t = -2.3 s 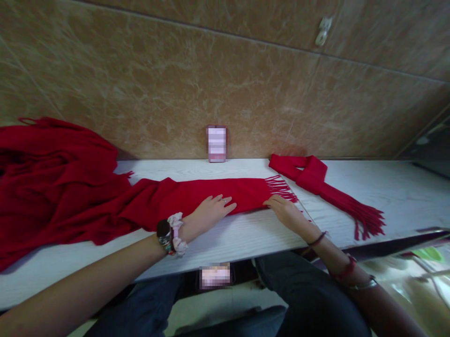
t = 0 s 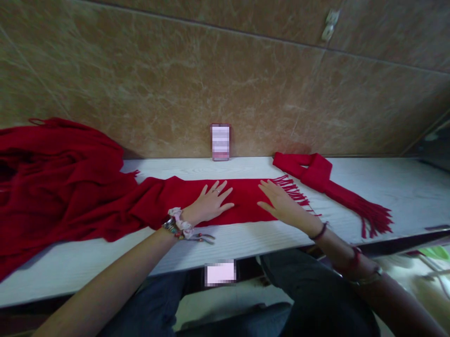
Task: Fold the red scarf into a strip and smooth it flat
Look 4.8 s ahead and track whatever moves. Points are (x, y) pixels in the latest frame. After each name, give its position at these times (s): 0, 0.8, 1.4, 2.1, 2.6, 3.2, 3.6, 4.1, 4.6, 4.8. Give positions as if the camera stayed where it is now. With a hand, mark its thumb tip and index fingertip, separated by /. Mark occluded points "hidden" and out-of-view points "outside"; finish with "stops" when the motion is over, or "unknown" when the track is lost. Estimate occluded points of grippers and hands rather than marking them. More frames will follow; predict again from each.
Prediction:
long red fringed scarf: (176, 197) (166, 202) (160, 203) (164, 201) (162, 201) (163, 201) (165, 201) (165, 202) (167, 198) (168, 199)
left hand: (233, 206)/(233, 190) (222, 209)/(222, 195) (218, 192)/(216, 182) (218, 196)/(217, 185) (215, 198)/(212, 187) unknown
right hand: (259, 205)/(256, 191) (237, 211)/(239, 191) (229, 197)/(232, 183) (228, 202)/(230, 186) (260, 195)/(261, 184) (248, 205)/(247, 191) (252, 198)/(253, 184) (251, 205)/(250, 191) (242, 220)/(232, 218) (240, 217)/(236, 216)

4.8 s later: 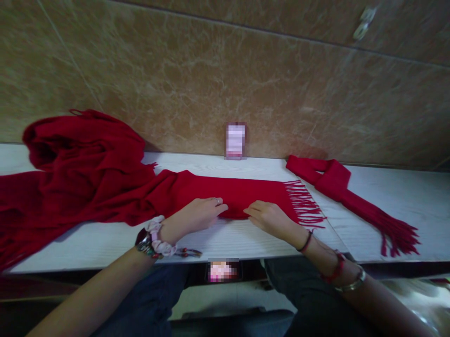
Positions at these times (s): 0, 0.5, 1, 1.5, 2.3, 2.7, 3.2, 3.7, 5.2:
left hand: (215, 213)/(224, 210) (214, 214)/(220, 218) (214, 219)/(229, 216) (229, 194)/(226, 182) (229, 194)/(224, 182) (228, 195)/(227, 182) (205, 223)/(219, 214) (193, 212)/(206, 211) (208, 219)/(218, 220)
right hand: (250, 216)/(245, 215) (255, 216)/(255, 219) (260, 219)/(248, 217) (245, 208)/(246, 191) (265, 191)/(264, 181) (267, 194)/(265, 181) (263, 223)/(253, 216) (274, 213)/(261, 212) (251, 217)/(250, 219)

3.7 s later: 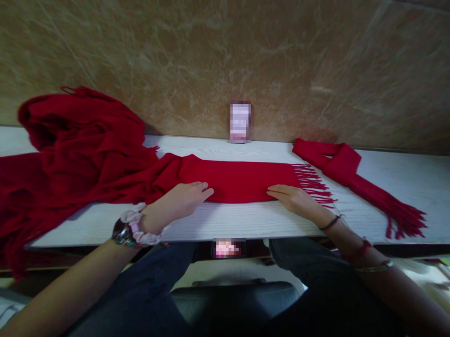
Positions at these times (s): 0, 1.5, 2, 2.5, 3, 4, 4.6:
left hand: (198, 195)/(210, 194) (212, 201)/(222, 202) (209, 203)/(227, 203) (223, 209)/(234, 203) (240, 200)/(247, 194) (232, 175)/(232, 165) (231, 174)/(231, 164)
right hand: (278, 197)/(265, 195) (256, 200)/(254, 202) (264, 202)/(252, 202) (272, 204)/(256, 204) (257, 196)/(252, 183) (263, 177)/(262, 167) (247, 175)/(245, 164)

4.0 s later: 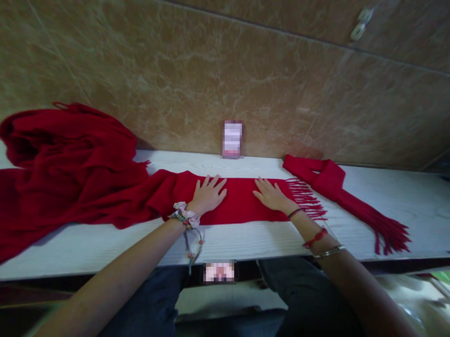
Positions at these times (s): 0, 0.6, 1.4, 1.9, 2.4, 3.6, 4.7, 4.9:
long red fringed scarf: (179, 191) (177, 191) (176, 193) (173, 191) (172, 191) (172, 193) stops
left hand: (225, 191)/(225, 181) (224, 191)/(224, 180) (221, 196)/(221, 185) (216, 212)/(219, 199) (198, 217)/(205, 216) (199, 228)/(213, 225) (207, 215)/(216, 215) (207, 215)/(217, 202)
right hand: (256, 193)/(255, 183) (239, 191)/(237, 180) (236, 206)/(233, 189) (239, 215)/(233, 198) (233, 223)/(226, 218) (237, 228)/(230, 229) (233, 208)/(227, 199) (234, 210)/(230, 195)

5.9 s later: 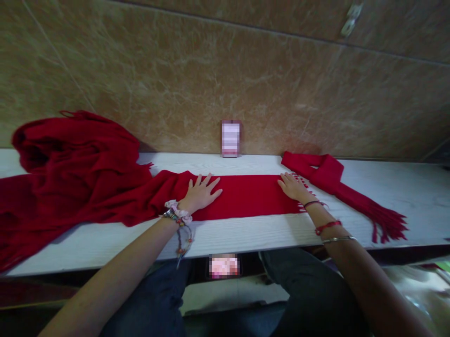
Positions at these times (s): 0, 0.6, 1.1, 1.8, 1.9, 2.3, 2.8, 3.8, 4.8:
long red fringed scarf: (176, 189) (172, 189) (172, 189) (175, 190) (175, 190) (175, 187) (176, 192) (177, 198) (177, 191)
left hand: (220, 190)/(218, 179) (210, 192)/(208, 180) unknown
right hand: (278, 182)/(277, 176) (278, 180)/(280, 174) (276, 181)/(274, 176) (259, 196)/(256, 185) (266, 193)/(264, 182) (254, 198)/(250, 186) (242, 217)/(235, 204) (245, 215)/(242, 216) (250, 199)/(244, 193)

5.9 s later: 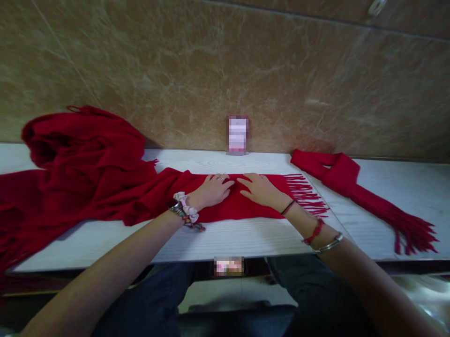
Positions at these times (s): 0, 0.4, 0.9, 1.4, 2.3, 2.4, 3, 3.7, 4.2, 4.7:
long red fringed scarf: (181, 184) (182, 187) (200, 200) (201, 198) (172, 194) (167, 197) (187, 199) (204, 197) (191, 191) (189, 193)
right hand: (242, 191)/(239, 180) (269, 185)/(268, 175) (273, 173)/(267, 169) (270, 177)/(266, 174) (239, 194)/(233, 183) (242, 194)/(236, 183) (236, 203)/(229, 188) (243, 206)/(237, 199) (257, 222)/(244, 219) (251, 217)/(244, 214)

